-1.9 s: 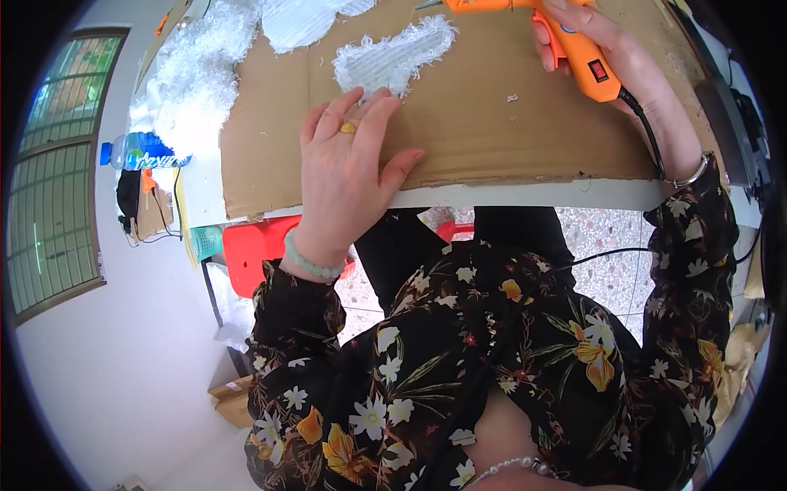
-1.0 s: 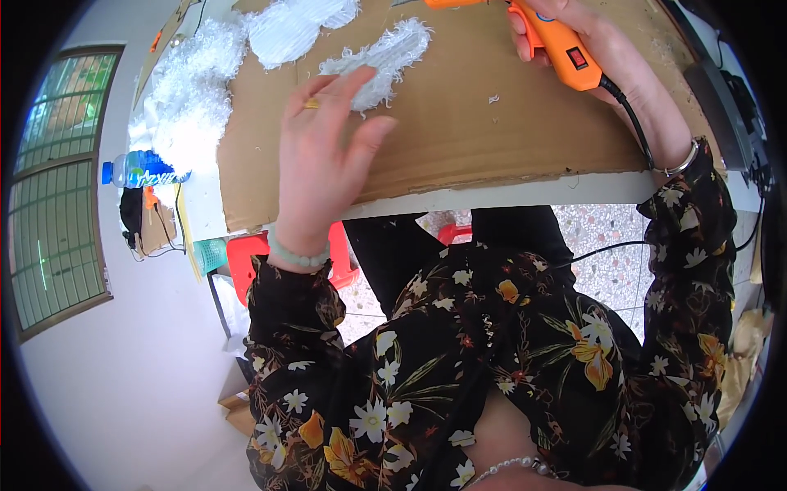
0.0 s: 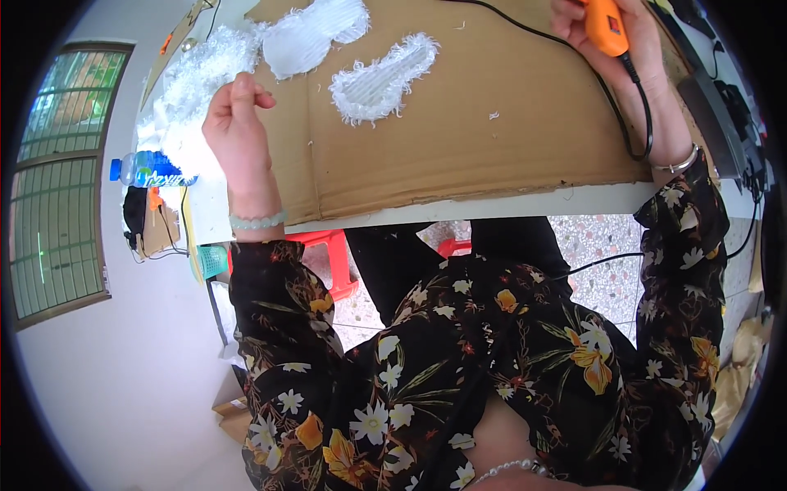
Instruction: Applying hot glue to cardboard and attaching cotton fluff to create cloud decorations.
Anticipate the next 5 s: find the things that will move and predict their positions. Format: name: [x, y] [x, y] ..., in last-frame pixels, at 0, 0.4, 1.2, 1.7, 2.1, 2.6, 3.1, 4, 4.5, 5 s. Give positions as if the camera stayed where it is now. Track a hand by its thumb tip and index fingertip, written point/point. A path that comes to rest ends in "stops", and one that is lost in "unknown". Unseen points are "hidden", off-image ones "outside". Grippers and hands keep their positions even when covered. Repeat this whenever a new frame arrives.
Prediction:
orange hot glue gun: [603, 20] [609, 16] [597, 18] [590, 19] [587, 20] [588, 22] [552, 34] [402, 50] [400, 52] [398, 55]
white cloud cutout with fluffy trim: [382, 80] [391, 75] [393, 78] [388, 78] [386, 80] [382, 80] [382, 80] [374, 95] [373, 97] [374, 102]
left hand: [241, 75]/[257, 84] [351, 77]/[370, 51] [356, 66]/[355, 38] [336, 99]/[355, 67] [320, 89]/[344, 60] [323, 65]/[321, 58] [330, 78]/[330, 78] stops
right hand: outside outside outside outside outside outside outside [383, 78]/[414, 85] [382, 80]/[405, 81] [385, 86]/[412, 89]

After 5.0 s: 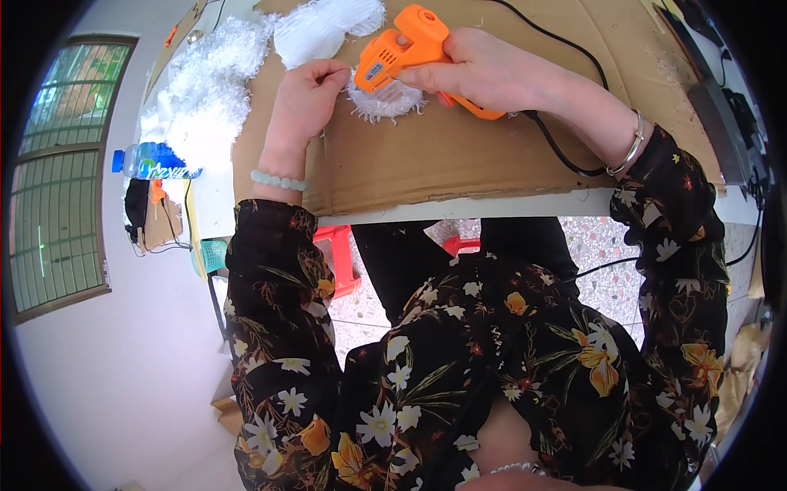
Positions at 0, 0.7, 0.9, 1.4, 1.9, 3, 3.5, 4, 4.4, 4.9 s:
orange hot glue gun: [416, 52] [481, 28] [555, 22] [572, 19] hidden outside outside outside outside [604, 30]
white cloud cutout with fluffy trim: [389, 97] [407, 73] stops
left hand: [343, 71]/[346, 71] [347, 101]/[362, 76] [337, 98]/[346, 77] [313, 66]/[301, 68] [344, 91]/[362, 49] [327, 13]/outside [303, 56]/[283, 23] [309, 357]/[302, 348] [359, 333]/[361, 311] [372, 53]/[363, 34]
right hand: [403, 82]/[428, 86] outside/[453, 25] outside outside unknown

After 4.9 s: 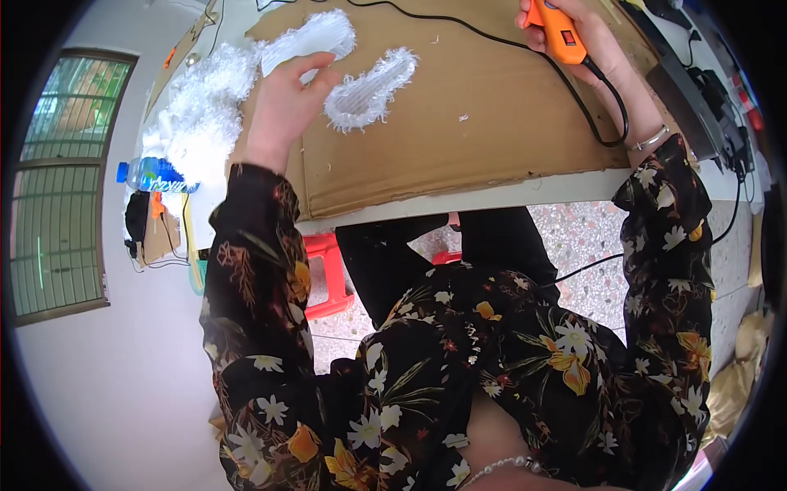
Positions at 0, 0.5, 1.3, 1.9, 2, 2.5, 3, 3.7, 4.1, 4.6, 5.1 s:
orange hot glue gun: [557, 27] [554, 33] [548, 43] [548, 28] [547, 28] outside [547, 3] [555, 8] [552, 5] outside outside
white cloud cutout with fluffy trim: [370, 90] [383, 85] [364, 101] [343, 86] [327, 101] [247, 131] [161, 138] [200, 63] [188, 90] hidden hidden
left hand: [335, 75]/[327, 57] [376, 96]/[360, 75] [371, 88]/[358, 38] [308, 103]/[325, 83] [307, 121]/[326, 109] [278, 163]/[293, 156] [147, 153]/[144, 156] [187, 52]/[182, 53] [145, 65]/[141, 65] [249, 77]/[251, 71] [250, 109]/[262, 105]

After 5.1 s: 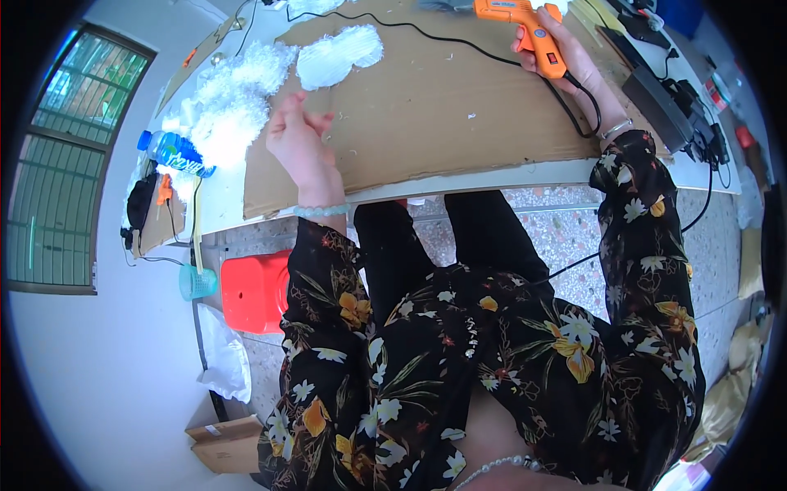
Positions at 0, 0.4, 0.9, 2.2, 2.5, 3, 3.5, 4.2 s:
orange hot glue gun: [529, 22] [547, 25] [539, 21] [524, 41] [528, 41] [529, 37] [528, 36] [538, 23]
white ribbed cloud cutout: [336, 56] [336, 56] [336, 56] [336, 56] [336, 56] [330, 56] [308, 18] [392, 95]
left hand: [292, 95]/[302, 93] [263, 80]/[260, 69] [126, 227]/[109, 88] unknown
right hand: [537, 7]/[518, 31] [567, 11]/[540, 31] [559, 2]/[531, 27] [544, 21]/[517, 45] [545, 21]/[520, 39] [540, 17]/[517, 38] [541, 20]/[521, 40] [551, 7]/[528, 26]

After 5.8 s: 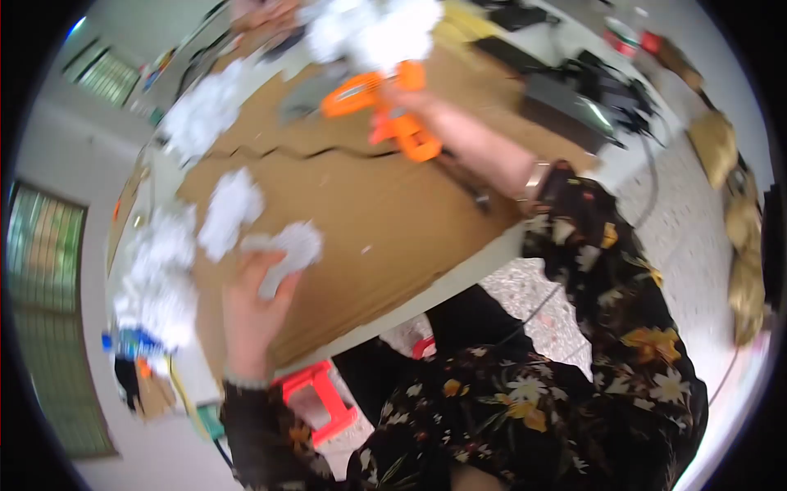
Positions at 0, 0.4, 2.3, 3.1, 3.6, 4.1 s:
orange hot glue gun: [384, 103] [352, 161] [377, 210] stops
white ribbed cloud cutout: [288, 250] [291, 238] [289, 261] [303, 258] [305, 255] [301, 260]
left hand: [291, 256]/[283, 242] [307, 259]/[308, 250] [340, 300]/[316, 263] [363, 298]/[338, 254] [365, 297]/[343, 254] [359, 302]/[341, 259]
right hand: [399, 83]/[390, 116] [369, 186]/[387, 171] [678, 370]/[623, 363] [528, 46]/[539, 40] [538, 56]/[541, 33] [528, 65]/[537, 38]

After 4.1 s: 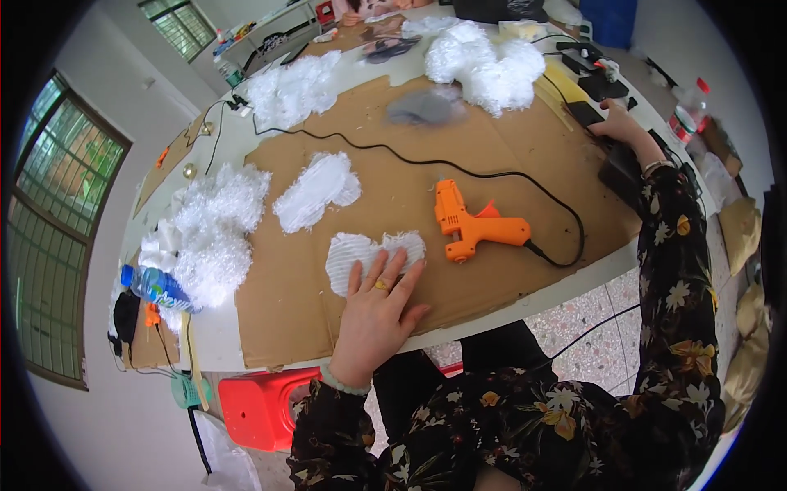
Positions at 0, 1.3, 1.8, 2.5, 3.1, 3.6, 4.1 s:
white ribbed cloud cutout: [371, 257] [359, 259] [355, 259] [370, 253] [369, 253] [373, 260] [368, 263]
left hand: [422, 307]/[419, 263] [400, 313]/[400, 273] [393, 312]/[395, 270] [411, 303]/[408, 258] [413, 300]/[412, 256] [350, 302]/[337, 279] [349, 302]/[349, 296]
right hand: [591, 127]/[601, 104] [602, 253]/[606, 232] [607, 298]/[604, 282] [499, 357]/[503, 348] [511, 355]/[518, 350] [579, 352]/[572, 350] [426, 286]/[403, 275]

